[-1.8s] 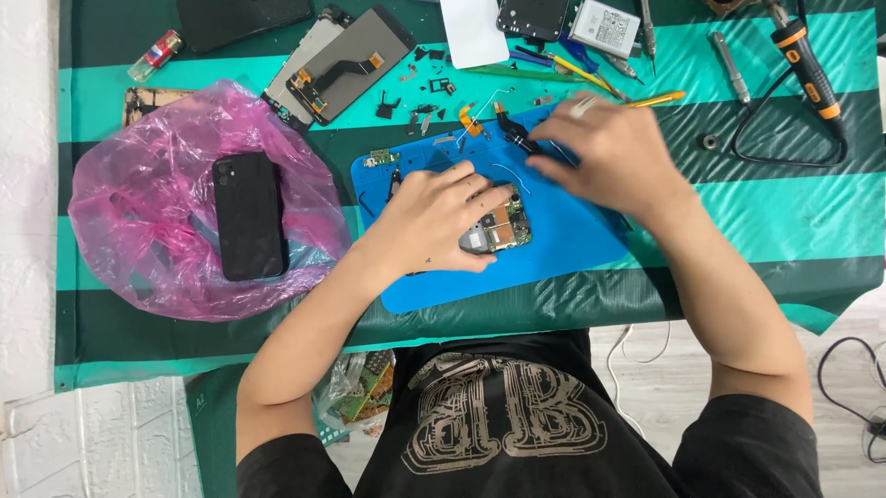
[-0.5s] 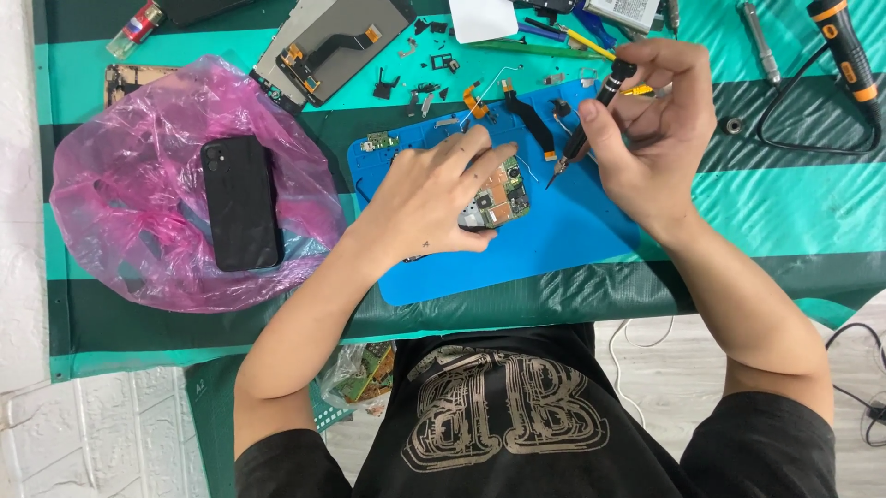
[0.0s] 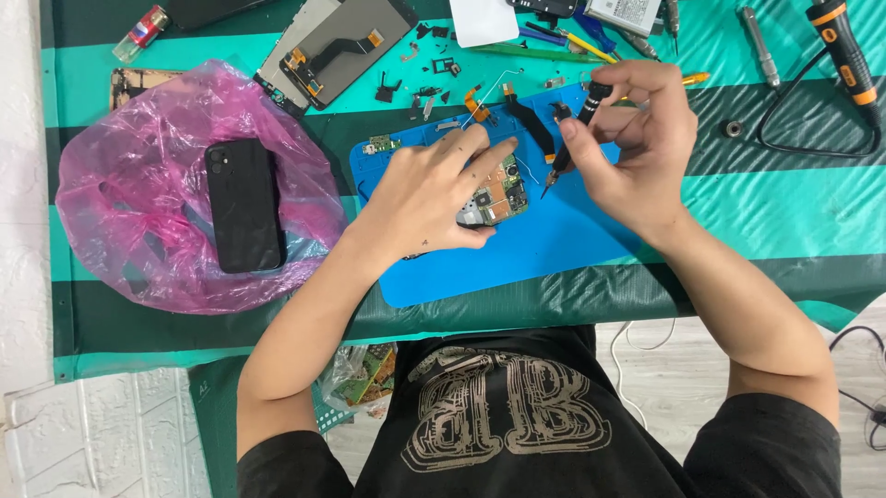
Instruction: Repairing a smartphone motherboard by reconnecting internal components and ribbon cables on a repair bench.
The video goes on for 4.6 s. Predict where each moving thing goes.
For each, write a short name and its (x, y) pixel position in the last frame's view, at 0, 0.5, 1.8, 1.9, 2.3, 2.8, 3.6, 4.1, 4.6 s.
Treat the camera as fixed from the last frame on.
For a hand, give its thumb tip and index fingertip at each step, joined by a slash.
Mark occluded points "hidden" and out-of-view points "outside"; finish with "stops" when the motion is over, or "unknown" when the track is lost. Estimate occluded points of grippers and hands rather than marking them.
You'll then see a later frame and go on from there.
black precision screwdriver: (574, 133) (546, 157) (528, 174) (528, 174) (530, 176) (526, 185) (514, 179) stops
left hand: (495, 233)/(510, 142) (489, 235)/(497, 160) (486, 239)/(490, 169) (485, 239)/(489, 169) (485, 239)/(493, 167) (486, 238)/(498, 167) (484, 239)/(505, 144) (482, 237)/(502, 151) (486, 237)/(497, 157)
right hand: (568, 116)/(606, 86) (541, 151)/(568, 109) (509, 180)/(521, 156) (509, 181)/(521, 157) (504, 185)/(523, 162) (504, 191)/(522, 177) (498, 186)/(499, 168) (491, 203)/(494, 170) (497, 197)/(496, 168)

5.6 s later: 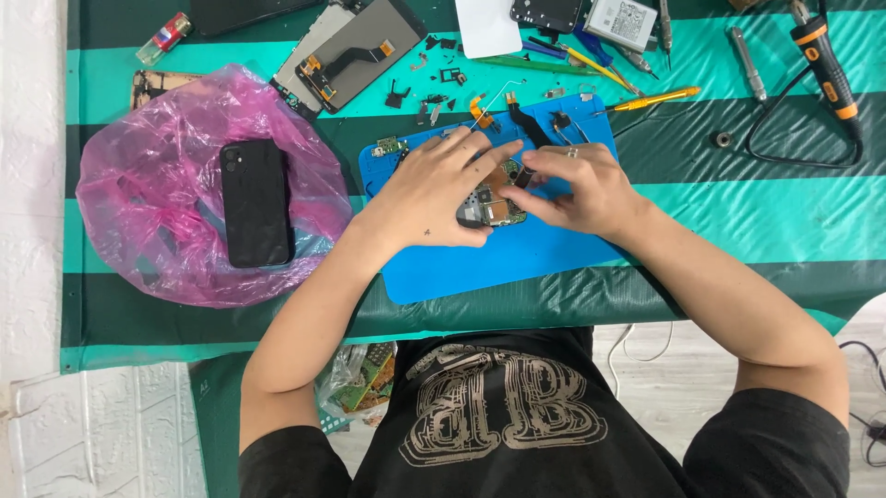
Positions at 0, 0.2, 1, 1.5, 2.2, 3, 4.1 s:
left hand: (485, 234)/(510, 152) (483, 234)/(514, 152) (487, 228)/(478, 188) (488, 231)/(475, 192) (487, 229)/(482, 182) (486, 227)/(488, 181) (486, 230)/(491, 182)
right hand: (509, 188)/(527, 161) (508, 192)/(525, 170) (494, 189)/(493, 173) (505, 183)/(483, 175) (507, 192)/(481, 167) (487, 211)/(480, 167) (492, 189)/(489, 174)

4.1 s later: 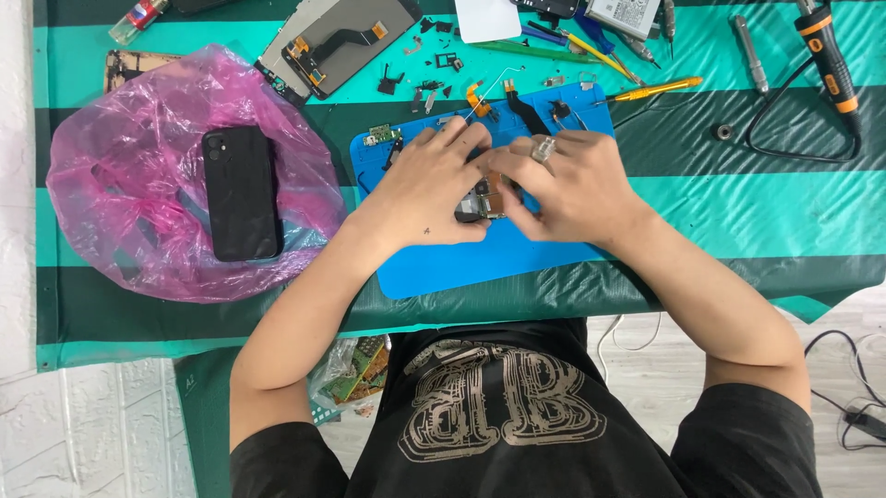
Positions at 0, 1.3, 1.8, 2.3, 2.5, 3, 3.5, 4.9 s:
black precision screwdriver: hidden hidden (507, 171) (554, 158) (558, 155) (584, 136) (543, 157) (598, 138)
opened smartphone frame with motherboard: (480, 196) (481, 196) (478, 198) (482, 195) (481, 194) (469, 190) (478, 195) (456, 192)
left hand: (483, 222)/(488, 173) (483, 222)/(475, 179) (483, 222)/(481, 175) (507, 199)/(495, 190) (507, 192)/(495, 192) (512, 189)/(504, 174) (494, 190)/(506, 176) (476, 136)/(468, 128)
right hand: (490, 180)/(488, 165) (504, 168)/(499, 160) (495, 178)/(490, 156) (534, 141)/(537, 123) (540, 134)/(543, 115) (559, 115)/(575, 99) (518, 147)/(522, 131) (583, 117)/(609, 100)

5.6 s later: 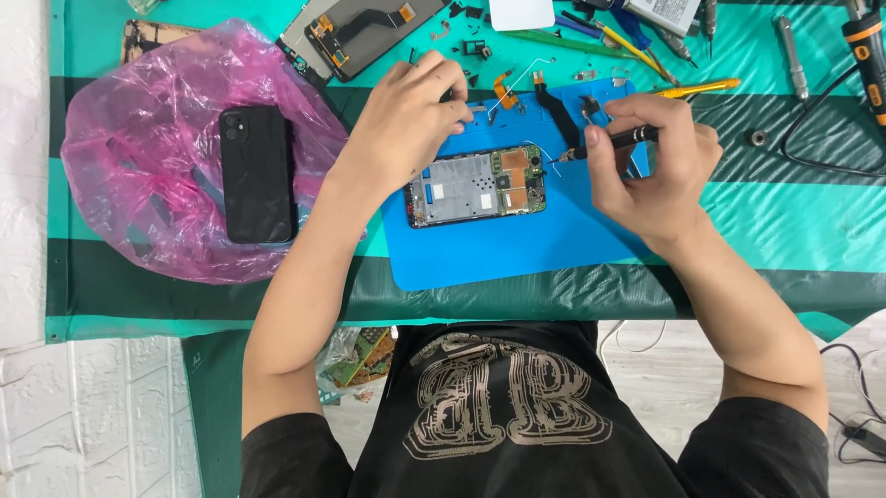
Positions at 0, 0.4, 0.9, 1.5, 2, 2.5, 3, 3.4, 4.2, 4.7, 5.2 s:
black precision screwdriver: (609, 142) (579, 173) (570, 179) (566, 180) (572, 167) (572, 172) (570, 176) (568, 179) hidden hidden hidden
opened smartphone frame with motherboard: (476, 185) (476, 185) (497, 196) (500, 199) (500, 199) (500, 197) (498, 197) (499, 195) (501, 197) (495, 196) (494, 196)
left hand: (462, 127)/(462, 118) (508, 157)/(507, 128) (527, 216)/(519, 174) (531, 216)/(516, 189) (530, 213)/(523, 193) (527, 212)/(528, 194) (530, 216)/(513, 197) (527, 215)/(516, 196) (532, 212)/(518, 189) (523, 211)/(516, 197) (511, 226)/(523, 187)
right hand: (592, 123)/(616, 110) (550, 167)/(556, 156) (547, 176)/(542, 160) (542, 173)/(545, 159) (541, 165)/(548, 140) (542, 166)/(549, 146) (538, 181)/(515, 171) (540, 181)/(527, 142) (555, 189)/(512, 181) (550, 188)/(512, 188) (559, 197)/(526, 182)

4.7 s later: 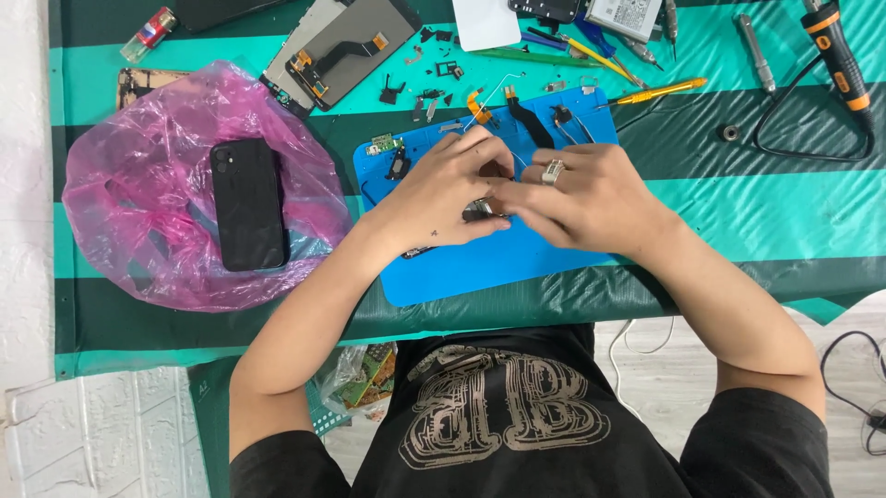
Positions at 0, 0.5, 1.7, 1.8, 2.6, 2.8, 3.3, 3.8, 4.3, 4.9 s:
black precision screwdriver: hidden hidden (546, 177) (546, 177) (552, 173) (552, 174) (583, 154) (573, 154) (557, 152) (557, 142)
opened smartphone frame with motherboard: (478, 208) (476, 207) (477, 206) (476, 206) (477, 205) (476, 205) (458, 204) (458, 204) (458, 204) (479, 206)
left hand: (505, 220)/(497, 206) (494, 235)/(503, 197) (503, 216)/(502, 200) (504, 215)/(501, 202) (511, 214)/(503, 199) (513, 206)/(501, 204) (456, 136)/(448, 131) (454, 146)/(454, 133) (513, 194)/(492, 188) (515, 218)/(509, 186)
right hand: (523, 197)/(487, 199) (536, 204)/(500, 192) (535, 179)/(516, 153) (535, 180)/(516, 154) (534, 175)/(525, 146) (531, 175)/(527, 146) (572, 142)/(591, 118) (558, 145)/(571, 122) (541, 144)/(540, 122) (534, 136)/(546, 114)

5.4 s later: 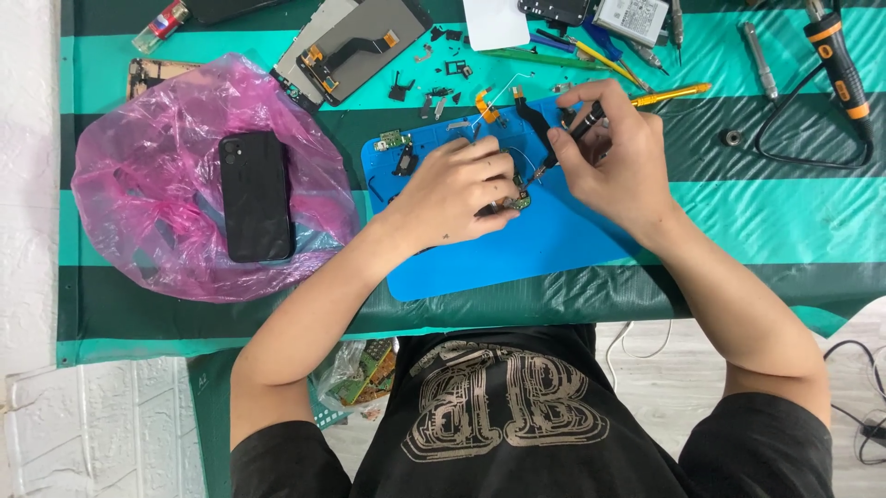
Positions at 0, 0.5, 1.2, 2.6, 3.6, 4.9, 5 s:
black precision screwdriver: (568, 140) (579, 130) (580, 131) (567, 146) (570, 130) (579, 121) (581, 119)
opened smartphone frame with motherboard: (485, 206) (483, 205) (465, 209) (465, 209) (479, 201) (475, 210) (471, 210)
left hand: (524, 212)/(510, 200) (520, 213)/(511, 207) (498, 178)/(497, 187) (480, 143)/(476, 145) (520, 216)/(509, 183) (515, 176)/(504, 170) (509, 169)/(500, 159)
right hand: (551, 131)/(565, 108) (559, 124)/(574, 101) (568, 125)/(574, 96) (551, 140)/(555, 105) (557, 126)/(565, 96) (561, 110)/(578, 91) (564, 108)/(581, 91)

